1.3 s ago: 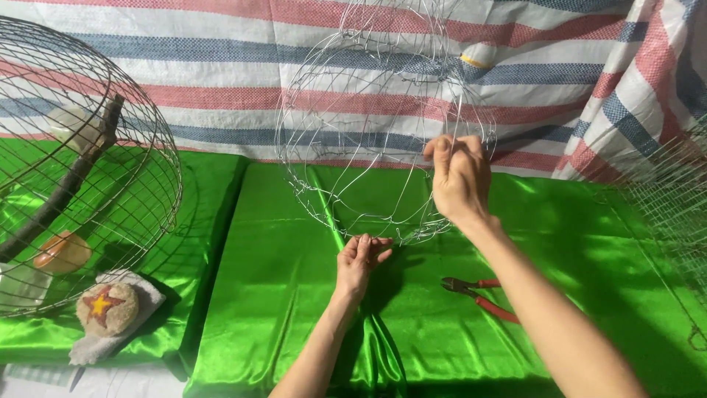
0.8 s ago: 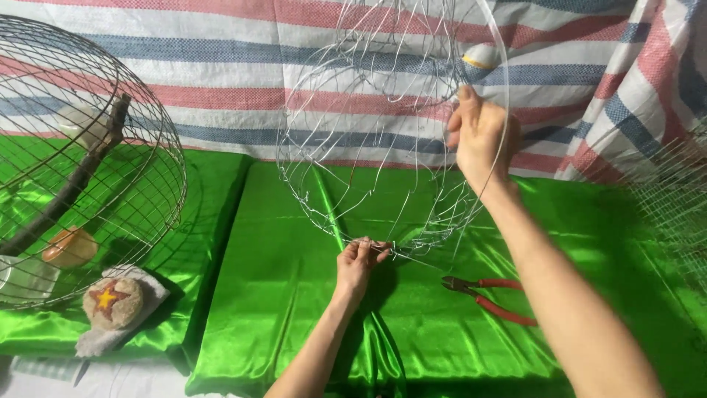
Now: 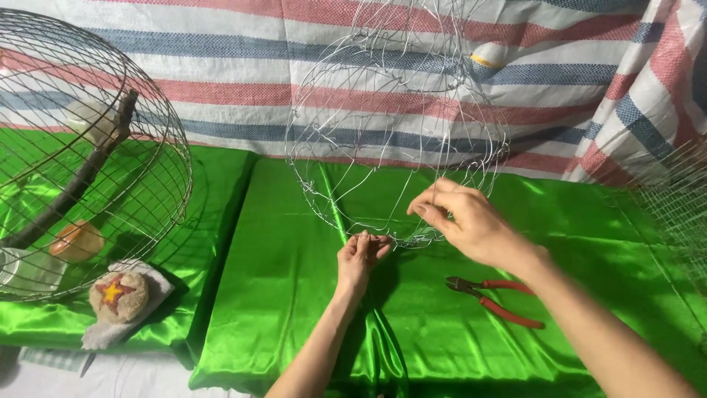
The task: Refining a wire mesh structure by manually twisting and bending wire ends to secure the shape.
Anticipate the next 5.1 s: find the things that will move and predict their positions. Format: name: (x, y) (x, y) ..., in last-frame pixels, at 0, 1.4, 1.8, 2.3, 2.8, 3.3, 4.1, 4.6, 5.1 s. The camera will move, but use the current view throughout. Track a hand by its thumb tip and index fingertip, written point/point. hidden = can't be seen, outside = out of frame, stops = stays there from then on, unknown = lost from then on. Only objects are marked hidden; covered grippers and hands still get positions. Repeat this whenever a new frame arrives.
left hand: (364, 232)/(374, 237) (367, 232)/(377, 237) (362, 242)/(360, 238) (367, 230)/(367, 224) (363, 227)/(370, 225) (364, 232)/(369, 230) stops
right hand: (420, 211)/(413, 212) (444, 150)/(428, 163) (437, 133)/(423, 147) (432, 116)/(426, 127) (430, 106)/(429, 125) (418, 121)/(427, 133) (429, 104)/(432, 120) (435, 103)/(431, 119) (424, 109)/(424, 124)

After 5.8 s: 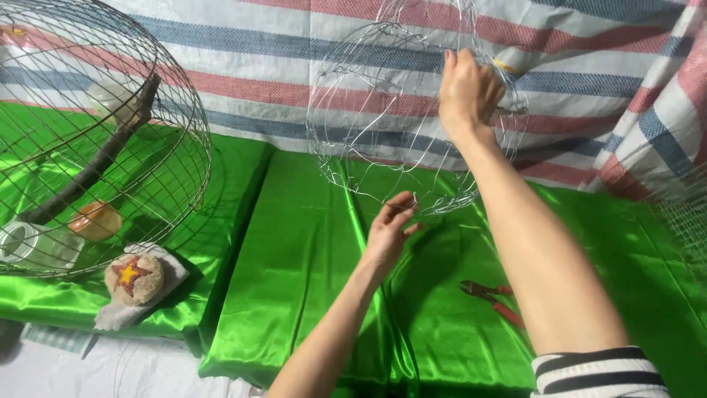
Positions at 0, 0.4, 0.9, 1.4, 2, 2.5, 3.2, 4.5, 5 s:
silver wire mesh frame: (415, 111) (415, 110) (414, 110) (415, 113) (417, 117) (418, 118) (419, 124) (417, 145) (417, 151)
left hand: (411, 213)/(412, 195) (418, 215)/(418, 206) (424, 220)/(419, 209) (415, 221)/(416, 210) (412, 224)/(411, 211) (400, 217)/(405, 213) (397, 226)/(400, 228) (418, 222)/(416, 214) (433, 222)/(423, 208)
right hand: (451, 51)/(449, 75) (446, 48)/(449, 68) (445, 50)/(446, 71) (442, 55)/(445, 76) (442, 66)/(444, 85) (443, 69)/(445, 86) (448, 93)/(449, 110) (427, 163)/(421, 191) (423, 167)/(425, 196)

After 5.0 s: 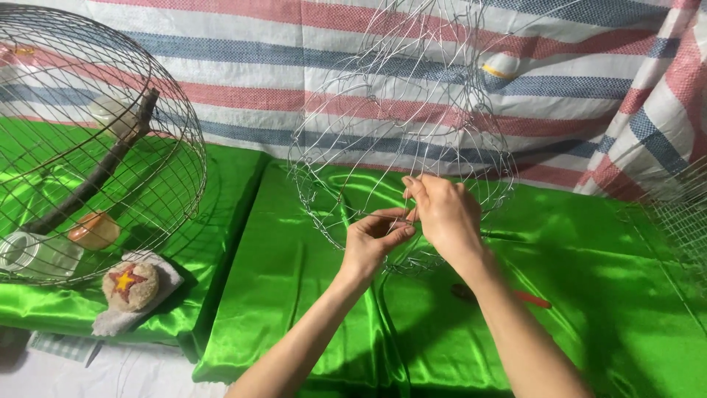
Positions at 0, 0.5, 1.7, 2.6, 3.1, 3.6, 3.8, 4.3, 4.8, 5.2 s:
silver wire mesh frame: (402, 160) (402, 161) (396, 142) (400, 149) (391, 149) (391, 150) (391, 150) (394, 152) (394, 151) (401, 152)
left hand: (420, 231)/(411, 216) (418, 224)/(409, 214) (406, 175)/(399, 172) (412, 197)/(403, 190) (410, 218)/(404, 211) (413, 223)/(404, 216) (414, 226)/(405, 219) (417, 227)/(409, 221) stops
right hand: (407, 177)/(411, 204) (415, 179)/(407, 194) (430, 219)/(418, 219) (444, 202)/(430, 200) (462, 133)/(452, 110) (461, 94)/(458, 88) (457, 92)/(462, 88) (469, 97)/(470, 94) (483, 85)/(485, 74) (475, 79)/(476, 77)

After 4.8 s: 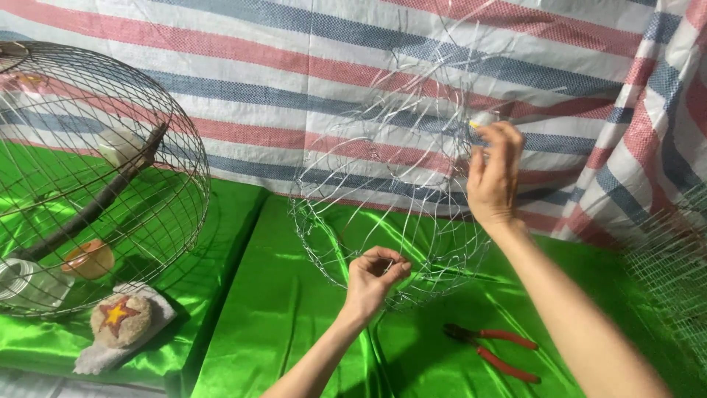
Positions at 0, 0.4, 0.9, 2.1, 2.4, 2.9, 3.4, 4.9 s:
right hand: (473, 144)/(474, 136) (465, 138)/(465, 136) (472, 137)/(467, 130) (523, 108)/(521, 98) (541, 115)/(539, 105) (478, 177)/(493, 129) (434, 220)/(447, 168) (440, 220)/(438, 167)

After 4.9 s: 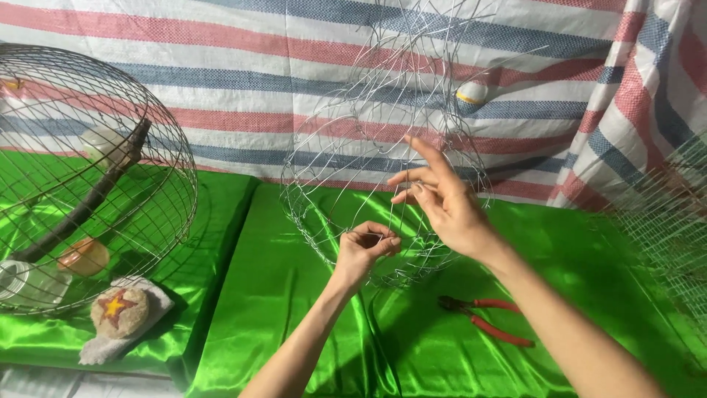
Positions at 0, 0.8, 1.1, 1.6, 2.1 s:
right hand: (418, 191)/(411, 137) (405, 161)/(404, 155) (426, 103)/(436, 100) (449, 99)/(466, 106) (438, 56)/(439, 55)

